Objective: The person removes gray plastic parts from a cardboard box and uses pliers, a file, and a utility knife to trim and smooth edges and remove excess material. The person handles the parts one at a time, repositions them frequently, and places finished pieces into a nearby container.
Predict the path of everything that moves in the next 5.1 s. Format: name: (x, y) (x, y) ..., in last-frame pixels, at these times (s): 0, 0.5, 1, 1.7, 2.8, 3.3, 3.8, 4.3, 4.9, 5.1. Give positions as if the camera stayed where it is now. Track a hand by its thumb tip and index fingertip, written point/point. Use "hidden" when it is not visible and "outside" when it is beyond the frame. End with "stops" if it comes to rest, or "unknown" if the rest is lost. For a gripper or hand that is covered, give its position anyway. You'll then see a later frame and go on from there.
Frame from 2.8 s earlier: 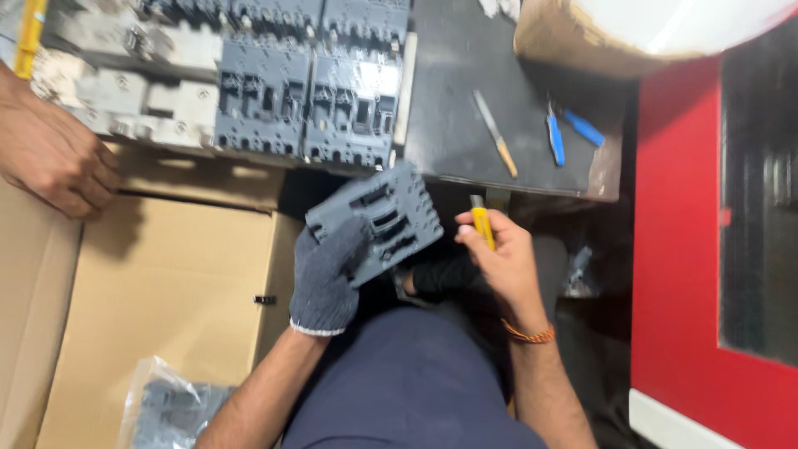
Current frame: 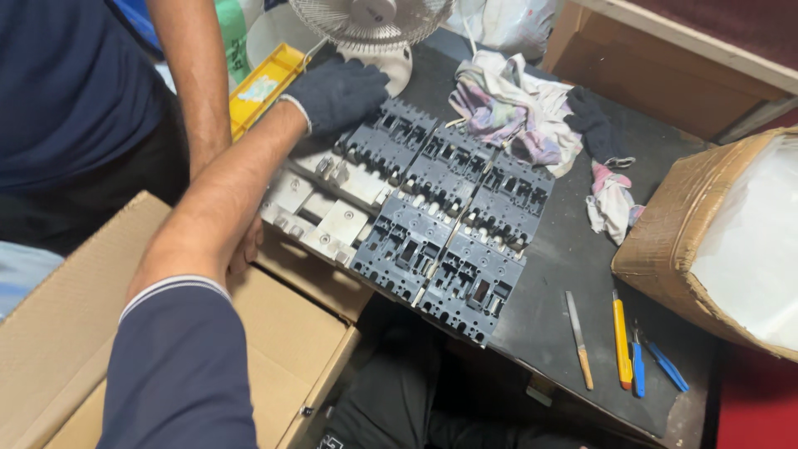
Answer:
clear plastic bag: hidden hidden hidden hidden (527, 416) (484, 431) (472, 434) (472, 413) (485, 409) (466, 428)
left hand: (377, 108)/(386, 99) (419, 212)/(380, 222) (428, 228)/(380, 232) outside outside/(514, 428) (473, 444)/(475, 434) (487, 432)/(475, 422) (470, 404)/(468, 395) (480, 422)/(484, 405) (457, 411)/(462, 393)

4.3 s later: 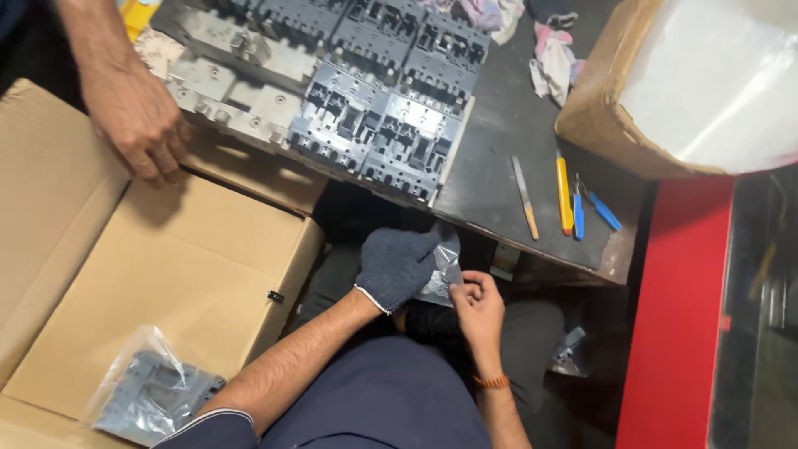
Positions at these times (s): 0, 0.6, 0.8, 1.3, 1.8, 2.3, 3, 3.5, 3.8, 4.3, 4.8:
gray plastic housing: (339, 116) (339, 116) (339, 116) (352, 107) (374, 172) (494, 273) (491, 282) (495, 280) (494, 267) (461, 284) (52, 330)
clear plastic bag: (441, 266) (453, 258) (438, 276) (445, 273) (442, 280) (457, 281) (459, 246) (471, 255) (487, 252) (460, 272) (57, 314)
left hand: (437, 254)/(435, 247) (447, 267)/(450, 252) (426, 263)/(429, 248) (420, 273)/(413, 274) (429, 260)/(423, 258) (448, 255)/(448, 253) (465, 271)/(457, 266) (489, 287)/(482, 274) (491, 279)/(480, 275) (447, 277)/(449, 259) (56, 337)/(64, 320)
right hand: (454, 283)/(464, 272) (471, 257)/(447, 252) (436, 270)/(434, 252) (321, 86)/(342, 47) (386, 174)/(394, 107) (501, 278)/(519, 255) (488, 284)/(500, 268) (490, 285)/(502, 271) (490, 288)/(503, 274) (507, 278)/(524, 252) (442, 281)/(449, 254)

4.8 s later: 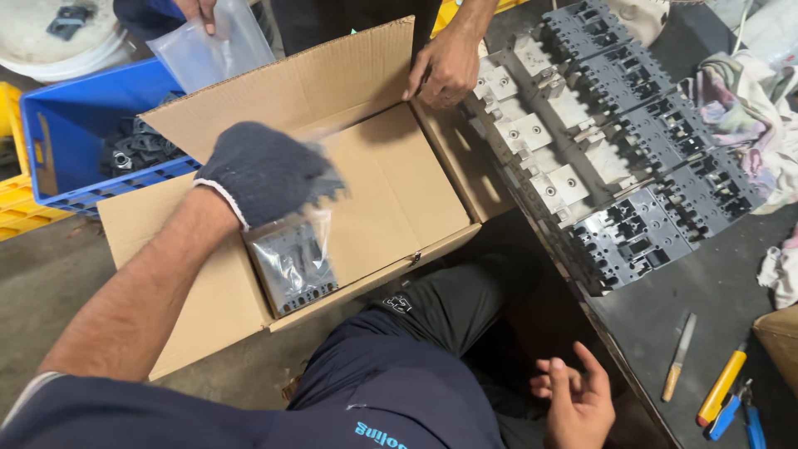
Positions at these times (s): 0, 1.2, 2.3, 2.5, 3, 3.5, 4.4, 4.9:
gray plastic housing: (303, 178) hidden hidden (276, 193) stops
clear plastic bag: (307, 170) hidden hidden (281, 184) stops
clear plastic bag: hidden hidden (685, 392) (659, 381) (606, 377) (581, 366) (565, 342) (583, 336)
left hand: (315, 186)/(319, 178) (726, 197)/(638, 211) (652, 410)/(651, 378) (627, 413)/(642, 377) (599, 361)/(586, 363) (558, 374)/(555, 370) (580, 338)/(539, 330) (600, 350)/(582, 346)
right hand: (556, 361)/(576, 344) outside (635, 381)/(643, 377) (622, 374)/(629, 376) (599, 378)/(653, 379) (606, 353)/(597, 365) (600, 345)/(595, 340) (613, 375)/(614, 364)

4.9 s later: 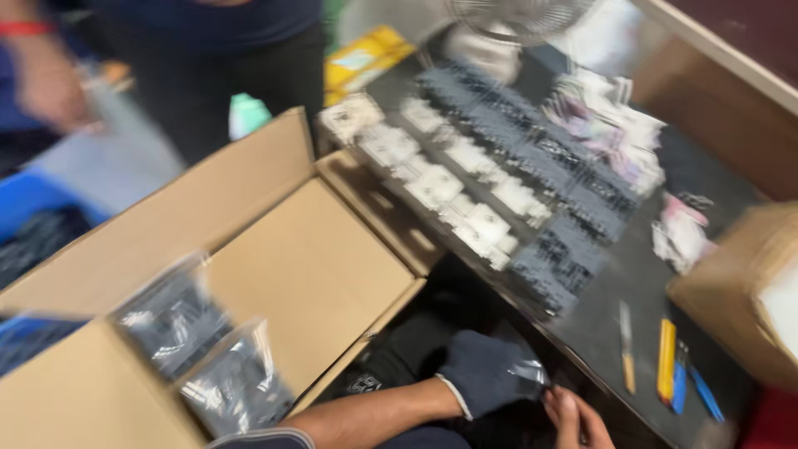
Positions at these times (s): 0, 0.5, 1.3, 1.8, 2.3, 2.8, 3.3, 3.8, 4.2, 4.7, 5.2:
gray plastic housing: (557, 264) (557, 264) (557, 264) (557, 264) (563, 245) (591, 411) outside outside outside outside outside
clear plastic bag: (526, 369) (510, 373) (504, 397) (510, 385) (504, 382) (510, 392) outside (592, 437) outside outside outside
left hand: (538, 385)/(523, 384) (506, 386)/(507, 378) (510, 402)/(524, 389) (511, 377)/(515, 372) (503, 364)/(498, 361) (529, 362)/(528, 354) (585, 430)/(576, 420) (590, 431)/(582, 419) outside outside outside

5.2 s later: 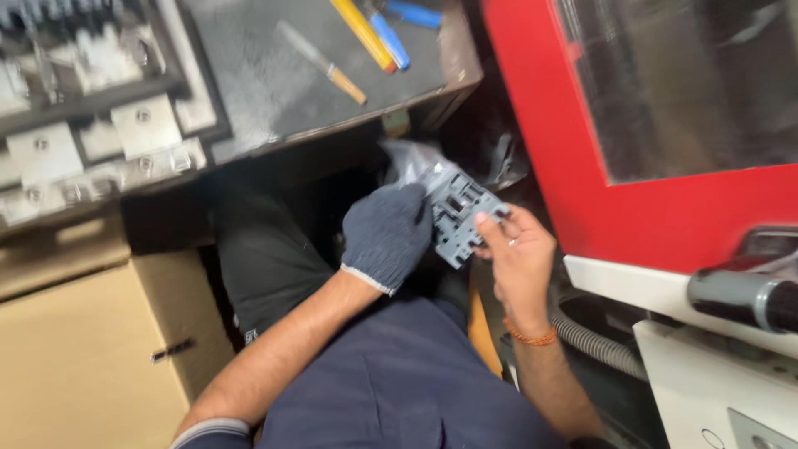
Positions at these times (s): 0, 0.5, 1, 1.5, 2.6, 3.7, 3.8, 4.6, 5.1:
gray plastic housing: (464, 215) (445, 199) (432, 231) (383, 245) outside hidden hidden hidden (41, 436)
clear plastic bag: (419, 175) (398, 173) (431, 201) (391, 228) outside hidden hidden hidden (25, 434)
left hand: (426, 207)/(416, 209) (434, 210)/(427, 199) (414, 219)/(411, 204) (351, 229)/(353, 221) outside (344, 30)/outside (333, 17)/outside unknown
right hand: (472, 218)/(478, 204) (438, 217)/(445, 193) (463, 210)/(455, 194) (422, 219)/(410, 210) (356, 264)/(338, 224) outside (435, 16)/outside outside (390, 158)/(377, 108)

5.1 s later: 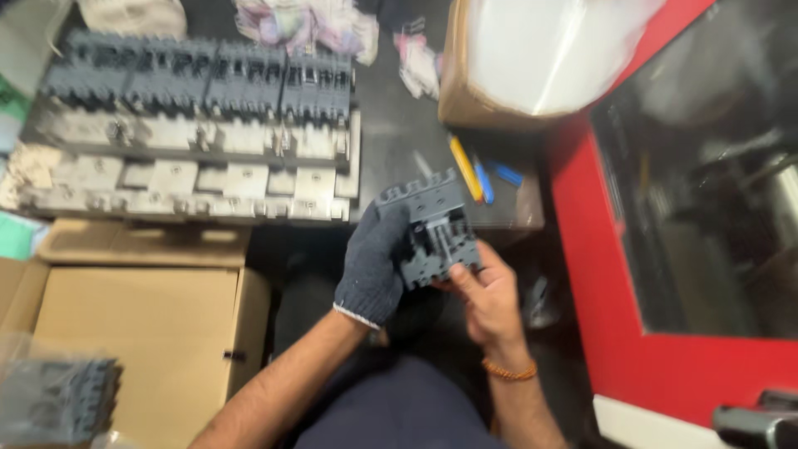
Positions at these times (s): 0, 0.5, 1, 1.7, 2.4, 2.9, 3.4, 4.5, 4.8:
gray plastic housing with sprue: (430, 229) (403, 293) (438, 292) (387, 291) (400, 254) (442, 182) (443, 186) (436, 177) (435, 181)
blue-handled cutting pliers: (493, 173) (493, 173) (493, 173) (493, 173) (490, 188) (448, 281) (434, 257) (452, 282) (450, 285)
left hand: (394, 207)/(409, 194) (374, 248)/(407, 261) (378, 252)/(416, 265) (364, 274)/(377, 274) (393, 242)/(390, 241) (459, 191)/(433, 194) (469, 194)/(430, 188) (433, 205)/(411, 182) (455, 184)/(436, 174)
right hand: (455, 264)/(454, 229) (441, 330)/(462, 267) (465, 296)/(465, 290) (445, 195)/(458, 192) (484, 191)/(500, 177) (440, 280)/(449, 261) (435, 258)/(453, 221) (441, 287)/(460, 266) (436, 290)/(455, 270)

